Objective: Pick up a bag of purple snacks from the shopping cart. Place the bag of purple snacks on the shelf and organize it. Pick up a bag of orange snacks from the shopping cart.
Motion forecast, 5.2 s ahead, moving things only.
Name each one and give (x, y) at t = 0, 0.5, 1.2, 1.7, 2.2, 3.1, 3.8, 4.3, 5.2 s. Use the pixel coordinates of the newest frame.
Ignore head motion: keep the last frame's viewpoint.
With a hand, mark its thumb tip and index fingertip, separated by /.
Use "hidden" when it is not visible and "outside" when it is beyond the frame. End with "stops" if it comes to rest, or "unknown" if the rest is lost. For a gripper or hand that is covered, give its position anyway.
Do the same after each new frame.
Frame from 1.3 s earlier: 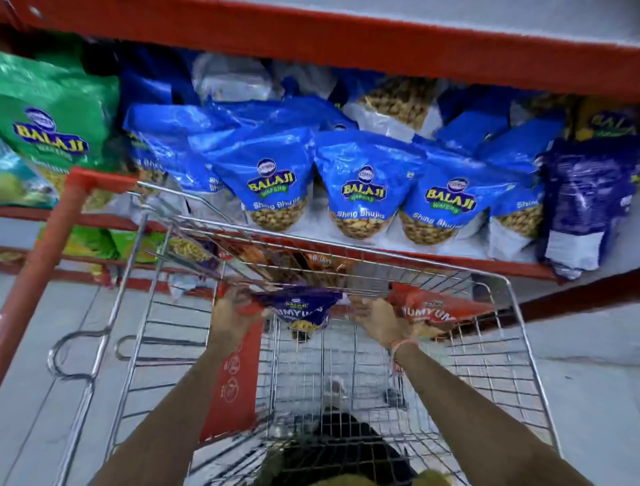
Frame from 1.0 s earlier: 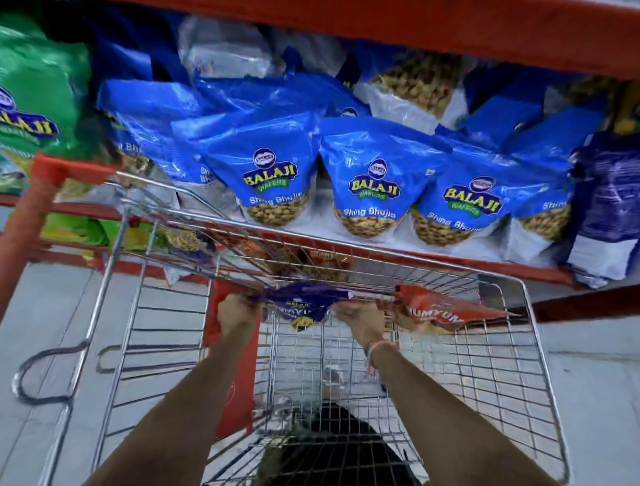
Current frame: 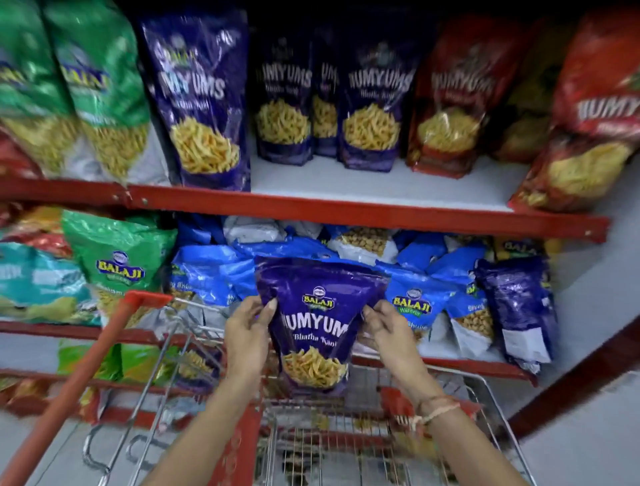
purple Numyums snack bag: (317, 326) (348, 150) (337, 123) (330, 127) (330, 123) (321, 123) stops
left hand: (276, 300)/(280, 302) (285, 91)/(281, 92) (292, 73)/(289, 69) (288, 78)/(292, 89) (274, 110)/(291, 123) (277, 148)/(290, 159) (366, 362)/(366, 359) (396, 422)/(378, 402) (384, 408)/(385, 401)
right hand: (362, 308)/(359, 318) (423, 109)/(415, 110) (389, 78)/(390, 76) (375, 93)/(366, 106) (378, 115)/(355, 132) (366, 163)/(351, 163) (432, 391)/(440, 384) (473, 429)/(474, 410) (463, 424)/(460, 424)

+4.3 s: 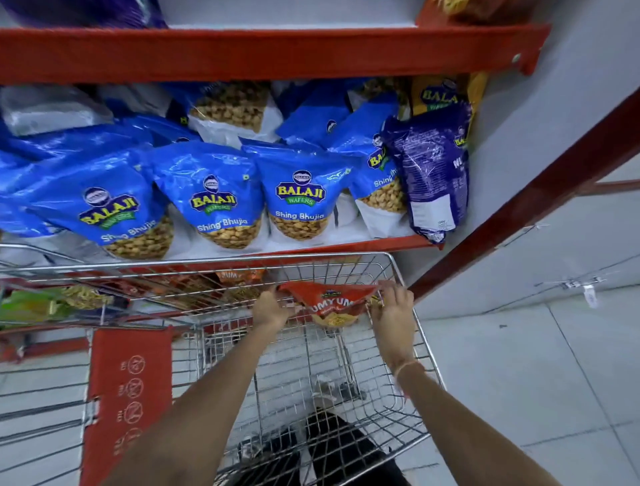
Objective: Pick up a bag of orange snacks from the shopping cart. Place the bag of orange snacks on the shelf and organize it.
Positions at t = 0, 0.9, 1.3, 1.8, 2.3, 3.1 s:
orange Numyums snack bag: (331, 303) (327, 310) (316, 290) (307, 48) outside outside
left hand: (302, 311)/(287, 294) (287, 302)/(290, 294) (265, 273)/(266, 277) outside/(192, 19) outside outside
right hand: (375, 303)/(378, 285) (365, 301)/(364, 301) (363, 274)/(361, 260) outside outside outside

